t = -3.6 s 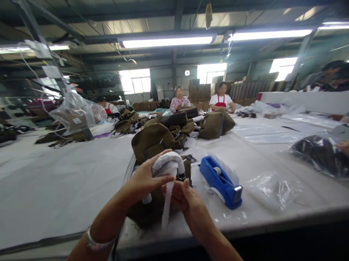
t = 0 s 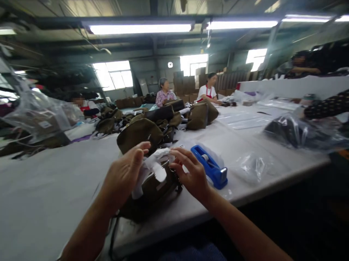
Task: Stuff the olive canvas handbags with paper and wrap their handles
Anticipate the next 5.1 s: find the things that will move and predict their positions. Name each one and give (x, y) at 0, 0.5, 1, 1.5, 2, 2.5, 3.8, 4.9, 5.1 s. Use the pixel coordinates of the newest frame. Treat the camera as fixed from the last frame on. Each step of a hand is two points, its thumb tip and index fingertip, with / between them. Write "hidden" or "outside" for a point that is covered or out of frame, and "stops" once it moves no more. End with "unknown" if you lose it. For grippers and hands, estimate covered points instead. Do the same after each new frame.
olive canvas handbag with wrapped handles and leopard charm: (150, 192) (155, 189) (146, 182) stops
left hand: (144, 152)/(150, 147) (150, 152)/(151, 140) (157, 184)/(166, 174) (149, 181)/(153, 176) (164, 194)/(168, 193) (168, 200)/(174, 196) (176, 211)/(179, 212) (165, 188)/(163, 178) (166, 188)/(163, 177)
right hand: (172, 163)/(168, 153) (168, 163)/(167, 151) (182, 198)/(178, 181) (198, 205)/(192, 201) (195, 203)/(193, 205) (191, 208)/(189, 211) (188, 209)/(181, 207) (179, 182)/(174, 180) (179, 182)/(175, 181)

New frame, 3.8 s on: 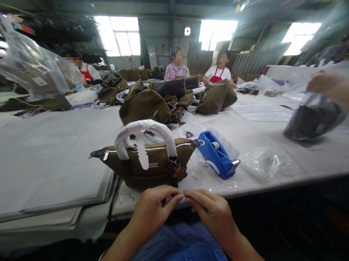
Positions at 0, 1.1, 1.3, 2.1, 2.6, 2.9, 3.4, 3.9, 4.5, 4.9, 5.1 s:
left hand: (179, 197)/(182, 198) (169, 171)/(168, 160) (170, 171)/(168, 159) (165, 165)/(166, 160) (155, 162)/(155, 163) (166, 165)/(168, 166) (177, 168)/(182, 165) (179, 170)/(179, 161) (176, 172)/(179, 165) (175, 168)/(177, 165) (165, 168)/(164, 158)
right hand: (193, 197)/(185, 194) (186, 167)/(181, 165) (187, 168)/(182, 166) (180, 163)/(176, 163) (202, 162)/(199, 160) (205, 171)/(201, 170) (190, 167)/(187, 163) (184, 167)/(183, 166) (183, 169)/(180, 171) (182, 167)/(178, 169) (189, 168)/(189, 165)

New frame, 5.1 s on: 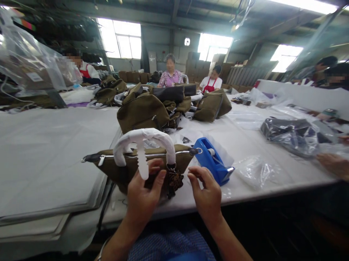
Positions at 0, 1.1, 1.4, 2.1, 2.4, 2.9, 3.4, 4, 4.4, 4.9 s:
olive canvas handbag with wrapped handles and leopard charm: (141, 168) (146, 162) (145, 161) (143, 160) (146, 165) (145, 170) (146, 164) (145, 164) (144, 167) (145, 168)
small white wrapping paper sheet: hidden hidden (225, 142) (253, 116) (222, 189) (179, 212) (174, 198) (168, 197) (173, 208) (173, 206)
left hand: (163, 173)/(162, 164) (176, 175)/(167, 168) unknown
right hand: (187, 174)/(186, 171) (215, 168)/(206, 165) (223, 138)/(225, 139) (276, 125)/(280, 116) (270, 189)/(261, 189) (189, 184)/(184, 188) (183, 165)/(173, 167) (177, 172)/(172, 168) (177, 176)/(172, 168) (191, 176)/(195, 166)

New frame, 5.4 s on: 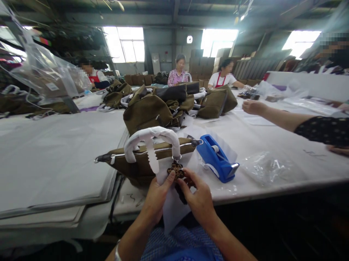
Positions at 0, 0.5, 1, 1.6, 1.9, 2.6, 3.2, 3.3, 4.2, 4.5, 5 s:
small white wrapping paper sheet: (174, 199) (180, 195) (173, 195) (162, 193) (161, 190) (170, 172) (132, 202) (129, 203) (162, 185) (165, 192) (163, 193)
left hand: (176, 172)/(179, 169) (179, 173)/(178, 168) (172, 172)/(178, 179) (167, 177)/(170, 180) (166, 174)/(170, 172) (165, 169)/(165, 161) (173, 184)/(170, 160) (172, 182)/(169, 158) (165, 175)/(163, 177) (168, 180)/(168, 181) (168, 178)/(166, 178)
right hand: (179, 179)/(180, 169) (195, 174)/(195, 167) (181, 187)/(174, 177) (172, 172)/(178, 180) (170, 169)/(170, 174) (165, 171)/(168, 181) (167, 174)/(166, 178) (168, 171)/(168, 179) (164, 177)/(168, 185) (169, 171)/(169, 182) (201, 164)/(197, 162)

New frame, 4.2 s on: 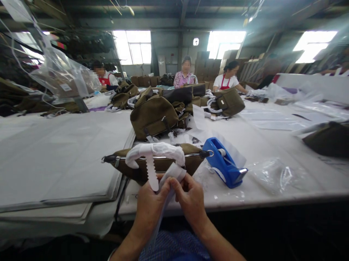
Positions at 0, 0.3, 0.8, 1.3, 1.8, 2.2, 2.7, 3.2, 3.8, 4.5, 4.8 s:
olive canvas handbag with wrapped handles and leopard charm: (155, 165) (154, 164) (152, 164) (149, 163) (148, 163) (147, 162) (149, 161) (151, 162) stops
small white wrapping paper sheet: (168, 187) (172, 194) (169, 195) (169, 194) (169, 194) (169, 193) (169, 193) (170, 194) (168, 195) (167, 198) (170, 198)
piece of clear tape: hidden hidden hidden hidden hidden (248, 173) (251, 193) (205, 189) (177, 167) (183, 168) hidden
left hand: (172, 177)/(169, 179) (175, 183)/(174, 184) (175, 181)/(172, 180) (175, 180)/(173, 178) (175, 181)/(174, 179) (175, 181)/(173, 178) (176, 179)/(175, 178) (176, 180)/(176, 180) (175, 180)/(177, 180) (175, 179)/(179, 183) unknown
right hand: (171, 179)/(174, 188) (176, 173)/(176, 185) (209, 167)/(204, 165) (235, 163)/(234, 163) (236, 159)/(234, 164) (254, 175)/(250, 178) (254, 187)/(252, 187) (204, 190)/(203, 192) (177, 167)/(182, 176) (184, 167)/(185, 182) (190, 169)/(190, 184)

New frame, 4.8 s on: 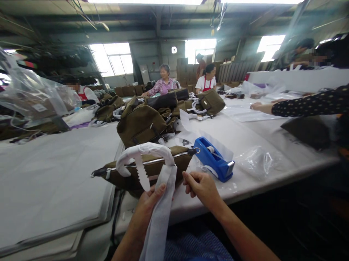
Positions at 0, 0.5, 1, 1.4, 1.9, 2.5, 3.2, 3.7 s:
small white wrapping paper sheet: (165, 204) (170, 202) (171, 197) (171, 187) (170, 199) (165, 198) (163, 196) (162, 195)
piece of clear tape: hidden hidden hidden hidden hidden hidden (235, 165) (230, 180)
right hand: (181, 172)/(184, 186) (173, 170)/(180, 155) (175, 201)/(175, 194) (171, 215)/(171, 210) (170, 203)/(171, 208) (223, 155)/(221, 156) (237, 163)/(238, 166) (230, 181)/(231, 183)

